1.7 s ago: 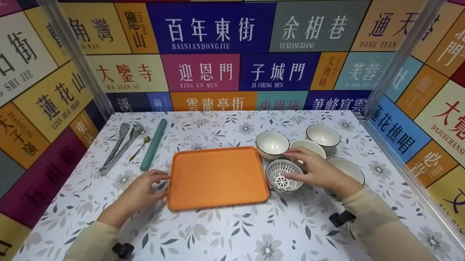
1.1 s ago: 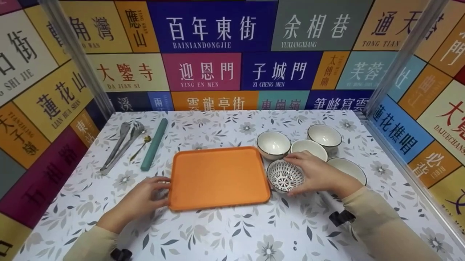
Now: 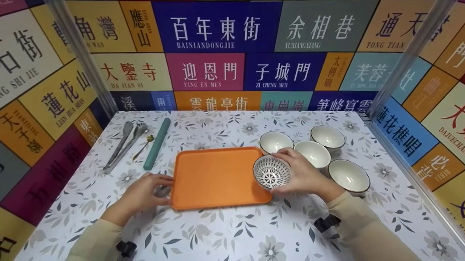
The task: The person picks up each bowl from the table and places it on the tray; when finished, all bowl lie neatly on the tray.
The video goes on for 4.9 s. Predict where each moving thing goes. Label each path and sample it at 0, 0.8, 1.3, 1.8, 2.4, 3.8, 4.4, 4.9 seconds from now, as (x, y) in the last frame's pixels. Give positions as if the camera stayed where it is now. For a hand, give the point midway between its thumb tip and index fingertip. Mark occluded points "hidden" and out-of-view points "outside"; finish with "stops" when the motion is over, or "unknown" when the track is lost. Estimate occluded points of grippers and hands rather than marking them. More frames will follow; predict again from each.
black-and-white patterned bowl: (272, 173) (226, 162) (205, 156) (186, 152) stops
right hand: (276, 169) (230, 158) (209, 152) (192, 148) (191, 147) (244, 151) (271, 145) (279, 141)

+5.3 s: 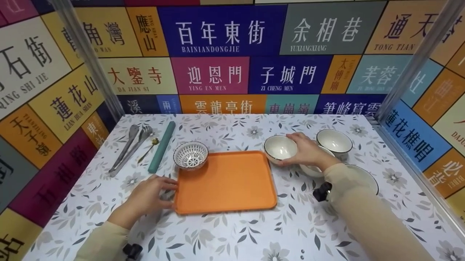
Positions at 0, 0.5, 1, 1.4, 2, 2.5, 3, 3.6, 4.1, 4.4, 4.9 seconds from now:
white bowl with dark rim: (280, 149) (279, 149) (278, 146) (267, 154) (245, 170) (223, 181) (203, 186) (194, 189) stops
right hand: (287, 146) (285, 145) (283, 143) (274, 150) (251, 165) (228, 176) (210, 182) (200, 184) (201, 183) (211, 179) (250, 171)

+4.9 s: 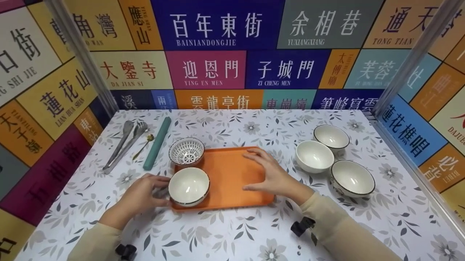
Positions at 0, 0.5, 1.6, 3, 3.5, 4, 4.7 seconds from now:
plain white bowl: (315, 157) (315, 157) (314, 157) (309, 154) (294, 157) (275, 164) (239, 165)
right hand: (247, 167) (280, 162) (318, 152) (313, 149) (296, 152) (278, 159) (243, 161)

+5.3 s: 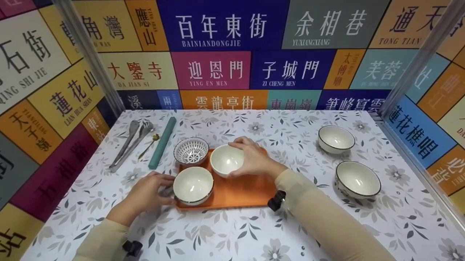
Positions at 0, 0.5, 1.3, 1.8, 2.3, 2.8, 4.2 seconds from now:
right hand: (233, 157) (230, 156) (248, 160) (280, 163) (310, 163) (340, 167) (362, 175)

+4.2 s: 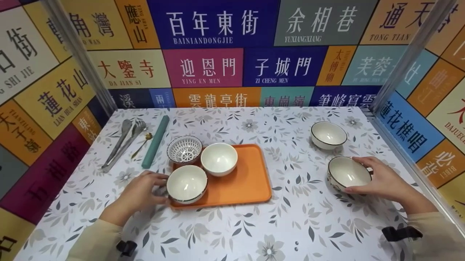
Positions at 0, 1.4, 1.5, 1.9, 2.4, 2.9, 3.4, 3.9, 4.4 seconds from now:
white bowl with dark rim: (349, 175) (296, 173) (291, 174) (273, 177) (258, 181) (253, 182) stops
right hand: (353, 170) (300, 169) (295, 170) (278, 173) (262, 176) (256, 177) (259, 176) (291, 151) (322, 137)

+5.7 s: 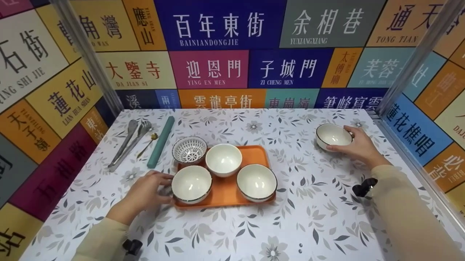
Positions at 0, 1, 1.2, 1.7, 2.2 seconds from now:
white bowl with dark rim: (333, 137) (320, 143) (312, 145) (286, 147) (266, 148)
right hand: (340, 133) (326, 138) (318, 140) (293, 144) (272, 144)

